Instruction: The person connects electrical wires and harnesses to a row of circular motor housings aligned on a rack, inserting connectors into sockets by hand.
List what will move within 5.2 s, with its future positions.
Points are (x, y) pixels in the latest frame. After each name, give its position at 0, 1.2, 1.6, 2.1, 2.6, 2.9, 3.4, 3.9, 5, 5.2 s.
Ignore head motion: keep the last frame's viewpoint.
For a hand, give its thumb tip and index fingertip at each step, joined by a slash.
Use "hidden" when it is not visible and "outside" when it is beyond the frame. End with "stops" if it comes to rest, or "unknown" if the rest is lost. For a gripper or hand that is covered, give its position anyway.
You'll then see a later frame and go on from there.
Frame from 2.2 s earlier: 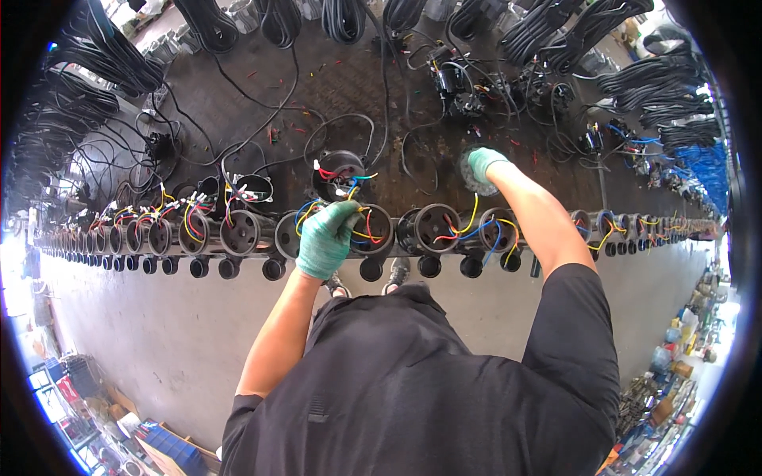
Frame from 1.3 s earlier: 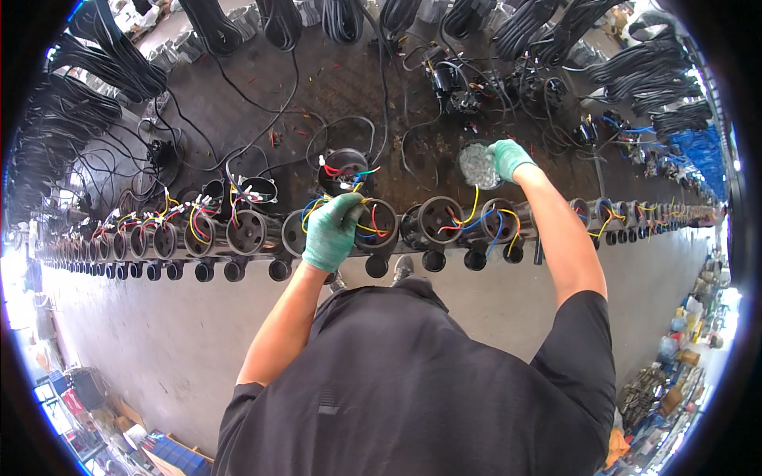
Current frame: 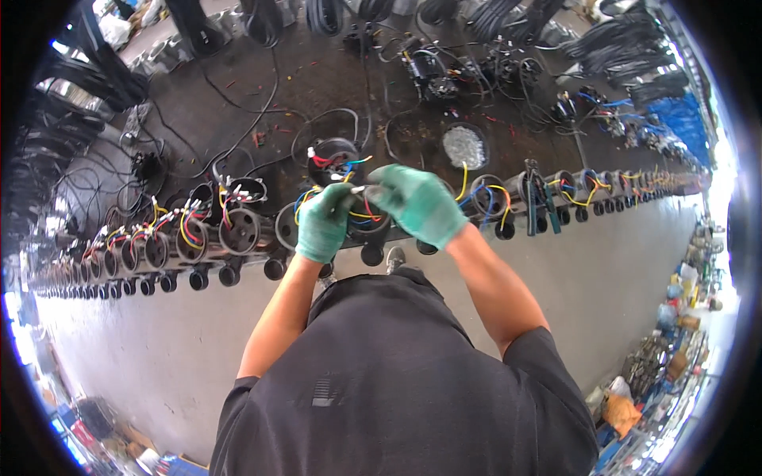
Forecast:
green-handled crimping pliers: (537, 199) (370, 211) (371, 212) (431, 163) (490, 191) (490, 204) stops
black motor end cap with wires and cord: (335, 162) (335, 162) (335, 162) (335, 162) (335, 162) (335, 162) (361, 159) (354, 160) stops
left hand: (351, 196)/(351, 188) (352, 196)/(353, 187) (353, 198)/(355, 187) (351, 197)/(351, 190) (361, 206)/(362, 195) (364, 212)/(366, 200) (365, 200)/(357, 196) (356, 194)/(367, 178) (360, 197)/(364, 188) (364, 201)/(368, 192)
right hand: (378, 189)/(387, 179) (397, 232)/(387, 181) (392, 233)/(383, 192) (439, 193)/(444, 129) (487, 182)/(495, 160) (387, 192)/(375, 178) (389, 183)/(393, 179) (369, 192)/(372, 186) (379, 226)/(371, 223) (385, 221)/(383, 210)

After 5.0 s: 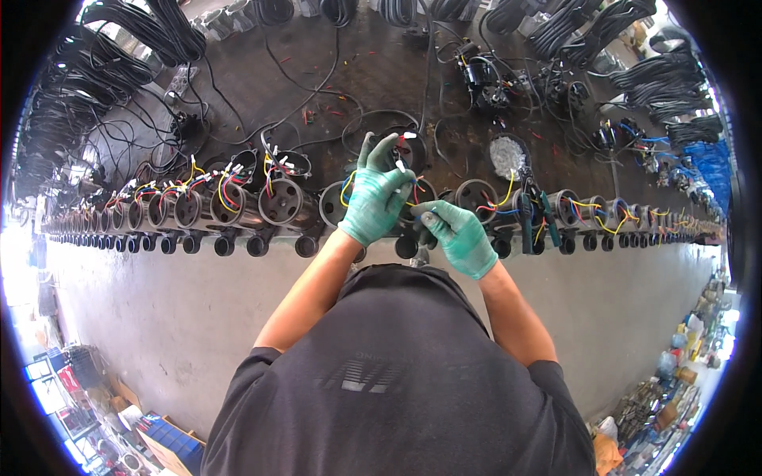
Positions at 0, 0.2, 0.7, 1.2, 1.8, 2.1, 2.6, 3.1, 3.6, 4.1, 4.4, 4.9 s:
right hand: (422, 218)/(415, 213) (429, 213)/(429, 203) (437, 192)/(432, 184) (429, 192)/(430, 190) (431, 197)/(428, 187) (427, 194)/(424, 206) (424, 193)/(425, 193) (428, 196)/(422, 186) (464, 146)/(462, 138) (518, 172)/(509, 161) (516, 161)/(510, 156) (491, 151)/(485, 143)

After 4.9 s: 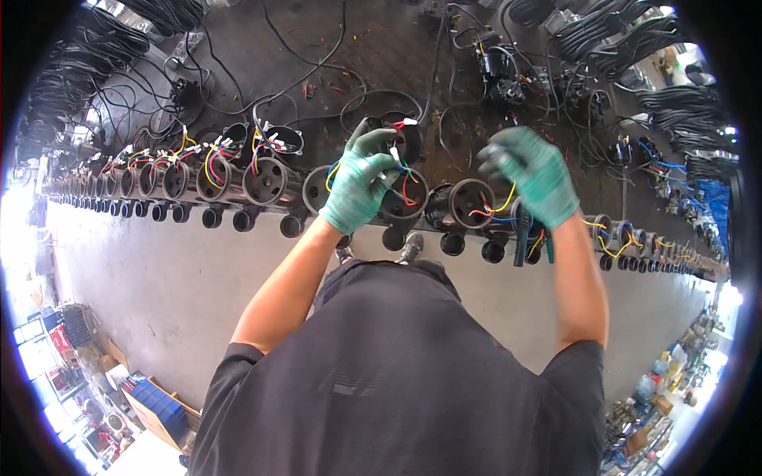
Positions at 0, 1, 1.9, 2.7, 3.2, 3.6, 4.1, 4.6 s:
green-handled crimping pliers: (527, 232) (527, 232) (430, 207) (420, 200) (544, 199) (529, 226) stops
small white crimp connector: hidden (407, 171) (412, 172) (403, 173) (397, 173) (389, 175) (388, 171) hidden
left hand: (395, 175)/(400, 165) (396, 177)/(401, 168) (400, 180)/(404, 167) (396, 181)/(404, 169) (389, 182)/(395, 170) (399, 180)/(385, 172) (388, 167)/(395, 145) (391, 163)/(408, 155)
right hand: (498, 153)/(494, 143) (446, 173)/(460, 165) (440, 233)/(448, 176) (431, 224)/(439, 174) (530, 212)/(557, 176) (520, 198)/(530, 185) (413, 174)/(419, 168) (410, 176)/(414, 169)

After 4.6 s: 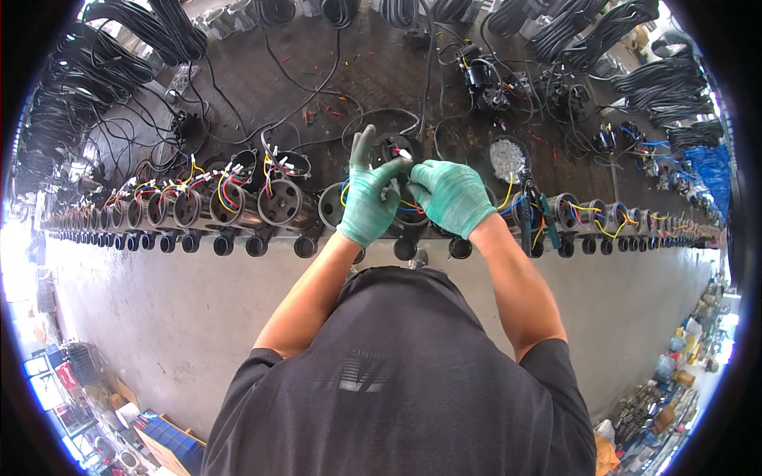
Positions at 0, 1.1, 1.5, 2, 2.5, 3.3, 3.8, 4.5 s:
left hand: (394, 177)/(409, 167) (397, 179)/(407, 171) (400, 182)/(409, 172) (403, 182)/(411, 173) (406, 188)/(415, 176) unknown
right hand: (414, 186)/(417, 180) (445, 202)/(452, 197) (432, 199)/(434, 190) (426, 187)/(427, 178) (424, 184)/(425, 176) (427, 191)/(423, 180) (429, 184)/(423, 178) (427, 187)/(423, 194)

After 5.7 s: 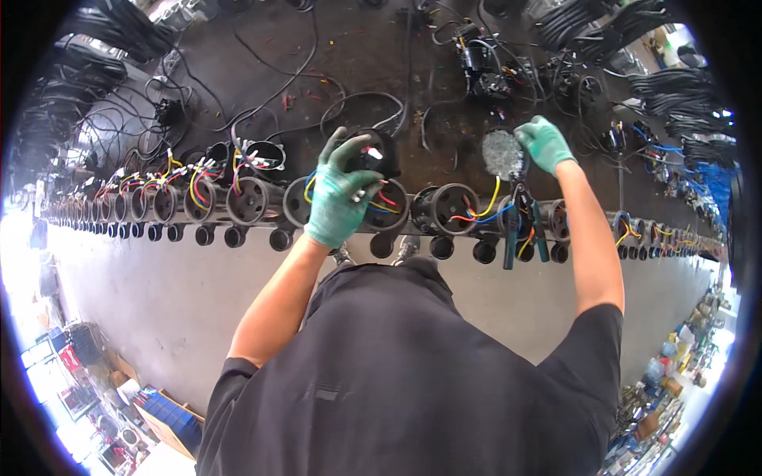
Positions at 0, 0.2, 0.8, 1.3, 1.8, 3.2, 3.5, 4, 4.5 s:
green-handled crimping pliers: (523, 224) (523, 224) (523, 224) (523, 224) (523, 224) (404, 201) (402, 194) (432, 189) (600, 208)
small white crimp connector: hidden hidden (397, 177) (392, 178) hidden hidden hidden (372, 169) (372, 173)
bunch of red, yellow and blue motor wires: (385, 202) (379, 204) (378, 206) (375, 209) (377, 208) (370, 212) (370, 212) (378, 210) (385, 209)
right hand: (520, 136)/(517, 133) (471, 159)/(464, 146) (395, 184)/(398, 175) (394, 182)/(396, 173) (392, 181)/(402, 174) (412, 231)/(419, 175) (415, 220)/(416, 178) (447, 219)/(454, 154) (592, 212)/(604, 197)

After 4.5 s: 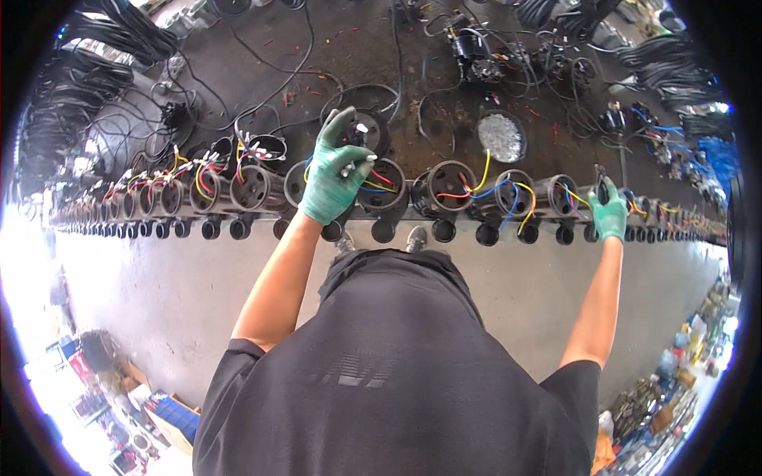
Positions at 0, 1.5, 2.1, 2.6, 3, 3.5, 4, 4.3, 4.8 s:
black motor end cap with wires and cord: (363, 133) (356, 132) (373, 137) (394, 141) (394, 141) hidden hidden hidden hidden
black motor end cap with wires and cord: hidden hidden hidden (442, 136) (471, 75) (441, 134) (464, 124) (441, 130) (435, 157)
small white crimp connector: (370, 157) (359, 159) (372, 152) (388, 148) (414, 142) hidden hidden hidden hidden
left hand: (371, 163)/(372, 154) (357, 165)/(359, 159) (375, 150)/(369, 118) (472, 54)/(456, 59) outside outside (434, 87)/(427, 78) (435, 134)/(439, 89) (407, 156)/(435, 129)
right hand: (595, 195)/(607, 179) (461, 170)/(458, 156) (515, 22)/(508, 8) outside (486, 102)/(459, 58) (439, 156)/(458, 103) (485, 136)/(482, 119) (480, 133)/(463, 124) (484, 117)/(482, 129)

